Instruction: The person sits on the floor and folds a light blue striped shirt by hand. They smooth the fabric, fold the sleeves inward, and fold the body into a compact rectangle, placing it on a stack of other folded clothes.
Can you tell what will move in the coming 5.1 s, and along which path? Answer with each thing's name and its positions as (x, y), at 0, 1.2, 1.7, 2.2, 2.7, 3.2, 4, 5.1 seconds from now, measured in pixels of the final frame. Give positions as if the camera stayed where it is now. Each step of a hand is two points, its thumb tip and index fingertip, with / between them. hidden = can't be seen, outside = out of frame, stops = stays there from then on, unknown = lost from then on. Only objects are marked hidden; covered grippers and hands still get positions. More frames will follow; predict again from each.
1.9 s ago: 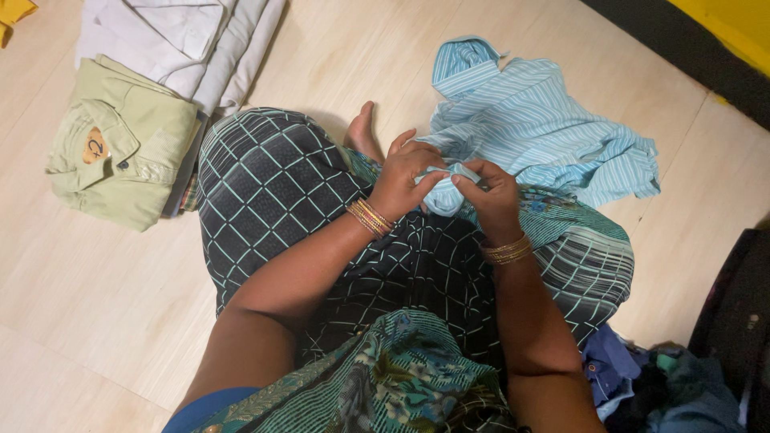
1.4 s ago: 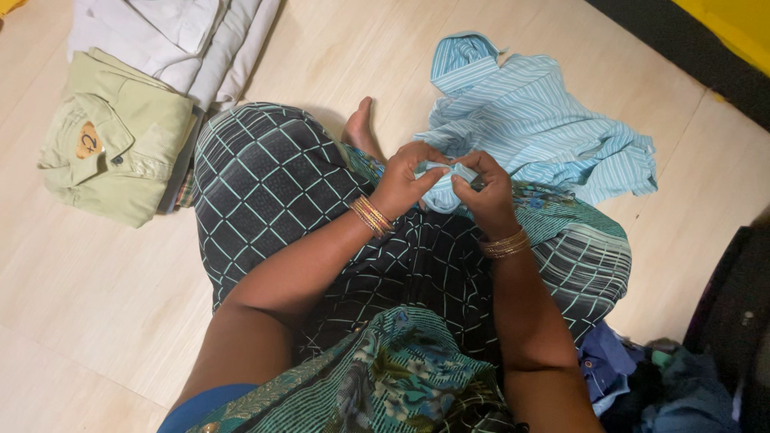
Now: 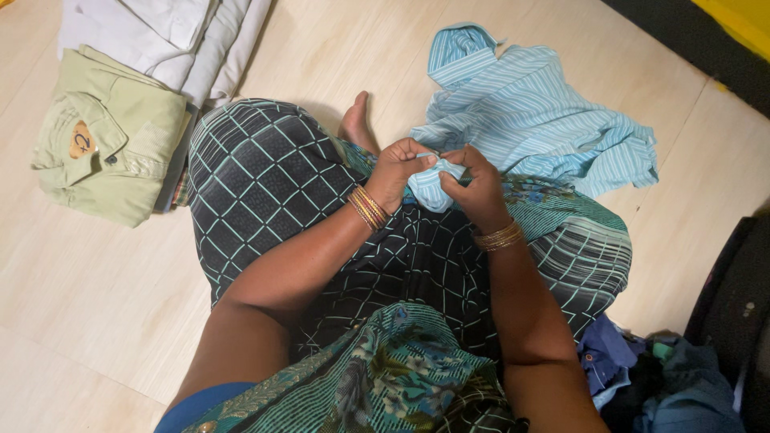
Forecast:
left hand: (431, 159)/(429, 158) (426, 158)/(423, 155) (426, 156)/(422, 152) (425, 152)/(419, 152) (419, 152)/(411, 146) (424, 153)/(415, 145) (438, 160)/(429, 153) (303, 89)/(311, 76)
right hand: (442, 176)/(447, 166) (430, 174)/(439, 164) (429, 174)/(438, 164) (430, 168)/(441, 164) (426, 170)/(435, 165) (425, 171)/(429, 166) (441, 167)/(441, 163) (489, 140)/(509, 124)

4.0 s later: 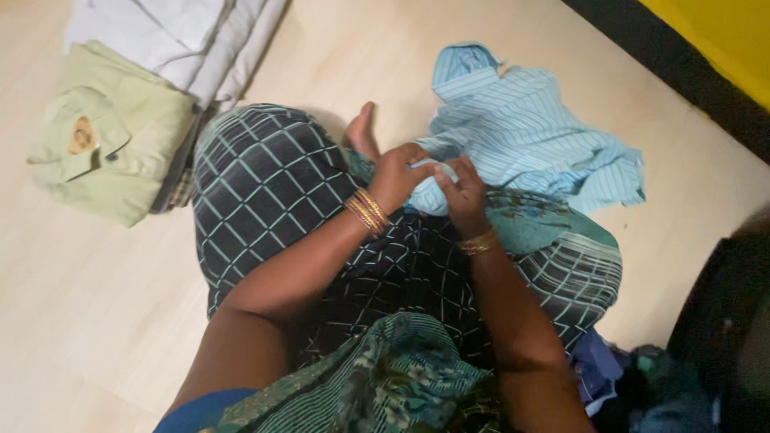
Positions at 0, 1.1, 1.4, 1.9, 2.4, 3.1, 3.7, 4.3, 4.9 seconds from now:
light blue striped shirt: (523, 130) (518, 127) (526, 132) (544, 145) (601, 174) (544, 180) (455, 149) (460, 152) (483, 143)
left hand: (437, 168)/(428, 161) (308, 94)/(317, 82) (245, 69)/(260, 70) (449, 171)/(456, 171) (460, 222)/(470, 190) (343, 93)/(348, 89) (341, 90)/(340, 102) (366, 149)/(367, 139) (373, 97)/(381, 65)
right hand: (440, 175)/(440, 171) (488, 151)/(507, 136) (495, 155)/(518, 142) (411, 213)/(410, 188) (636, 187)/(616, 155) outside outside (480, 170)/(515, 138) (616, 160)/(620, 160)

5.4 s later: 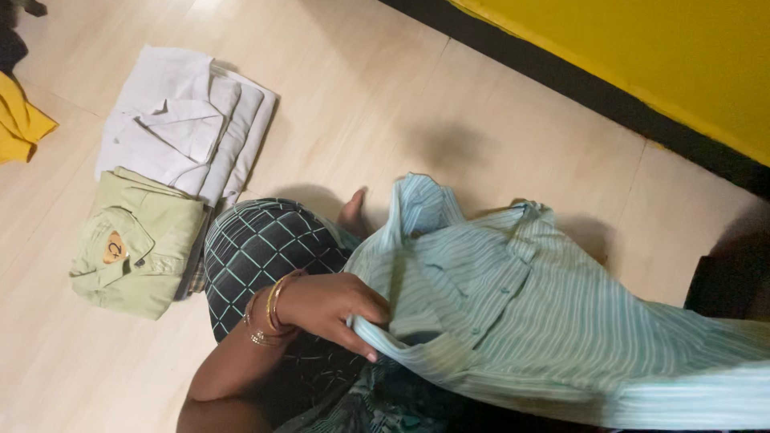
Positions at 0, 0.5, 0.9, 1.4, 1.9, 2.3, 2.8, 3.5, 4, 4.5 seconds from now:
light blue striped shirt: (529, 319) (459, 140) (406, 145) (435, 146) (444, 150) (439, 143) (443, 144) (435, 143) (439, 143) (443, 142)
left hand: (371, 349)/(366, 331) (343, 103)/(320, 88) (365, 180)/(354, 161) (361, 202)/(352, 172) (363, 192)/(364, 186) (331, 147)/(334, 142) (333, 132)/(309, 125) (363, 168)/(355, 175) (337, 139)/(337, 147) (274, 139)/(268, 122)
right hand: (745, 257)/(764, 239) (617, 92)/(651, 65) (496, 209)/(507, 185) (645, 205)/(631, 198) (521, 186)/(509, 190) (480, 215)/(489, 228) (471, 223)/(478, 228) (456, 219)/(471, 222) (494, 224)/(495, 226) (521, 194)/(518, 196)

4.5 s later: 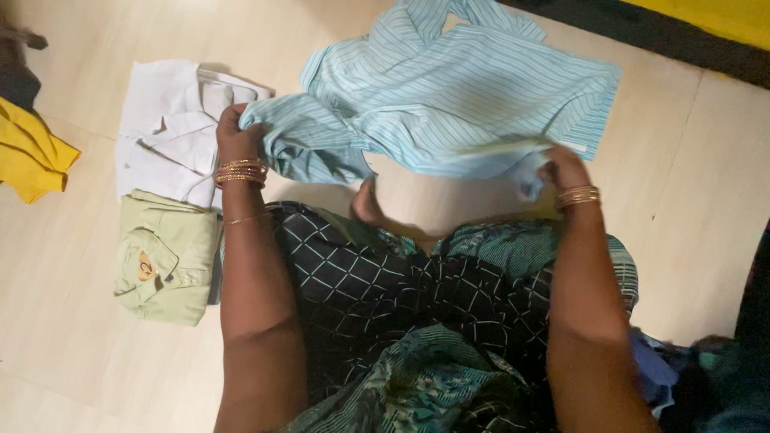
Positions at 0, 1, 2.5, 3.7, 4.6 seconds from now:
light blue striped shirt: (451, 102) (465, 106) (425, 144) (422, 27) (486, 106)
left hand: (266, 127)/(256, 110) (375, 165)/(366, 143) (254, 129)/(241, 119) (12, 14)/outside (382, 98)/(351, 115)
right hand: (550, 149)/(546, 153) (574, 146)/(601, 135) (684, 237)/(699, 221) unknown

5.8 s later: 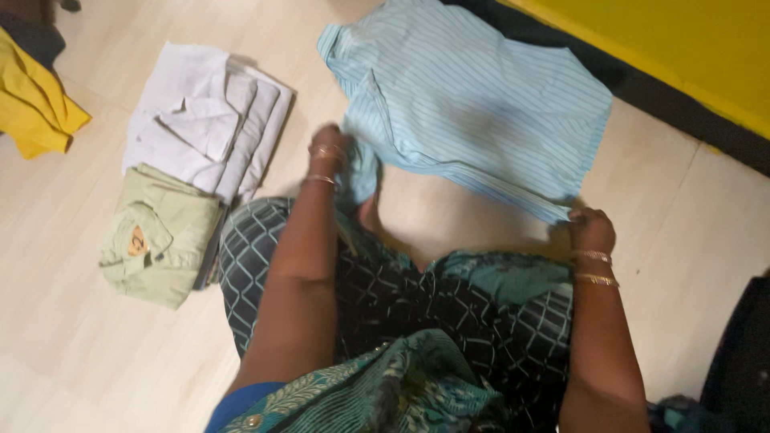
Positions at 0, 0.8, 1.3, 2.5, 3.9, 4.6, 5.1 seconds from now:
light blue striped shirt: (469, 111) (463, 129) (455, 117) (463, 132) (421, 147) (438, 137) (453, 132)
left hand: (351, 132)/(337, 124) (327, 194)/(320, 187) (303, 163)/(297, 160) (376, 173)/(377, 154) (280, 97)/(284, 91) (434, 241)/(440, 234) (354, 154)/(351, 133)
right hand: (572, 219)/(571, 214) (563, 239)/(567, 232) (566, 230)/(574, 226) (525, 228)/(539, 207) (439, 219)/(438, 209) (463, 201)/(461, 190) (579, 186)/(578, 181)

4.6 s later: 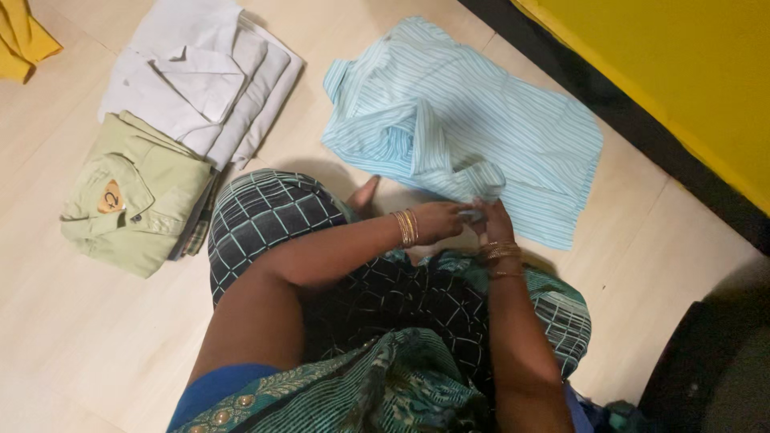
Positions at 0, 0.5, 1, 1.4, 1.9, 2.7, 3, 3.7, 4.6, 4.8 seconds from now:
light blue striped shirt: (469, 132) (482, 129) (489, 134) (489, 137) (496, 135) (489, 138) (484, 136) (480, 134) (472, 144) (472, 144)
left hand: (449, 231)/(456, 226) (376, 137)/(376, 116) (379, 143)/(383, 125) (371, 144)/(378, 127) (372, 129)/(375, 128) (362, 137)/(362, 131) (361, 154)/(361, 145) (390, 158)/(361, 119) (435, 206)/(426, 159) (437, 207)/(426, 159)
right hand: (482, 197)/(480, 186) (587, 198)/(585, 194) (563, 201)/(573, 198) (570, 195)/(583, 191) (600, 204)/(605, 201) (604, 205)/(608, 199) (589, 226)/(586, 214) (509, 228)/(542, 197) (487, 227)/(520, 191) (497, 225)/(536, 190)

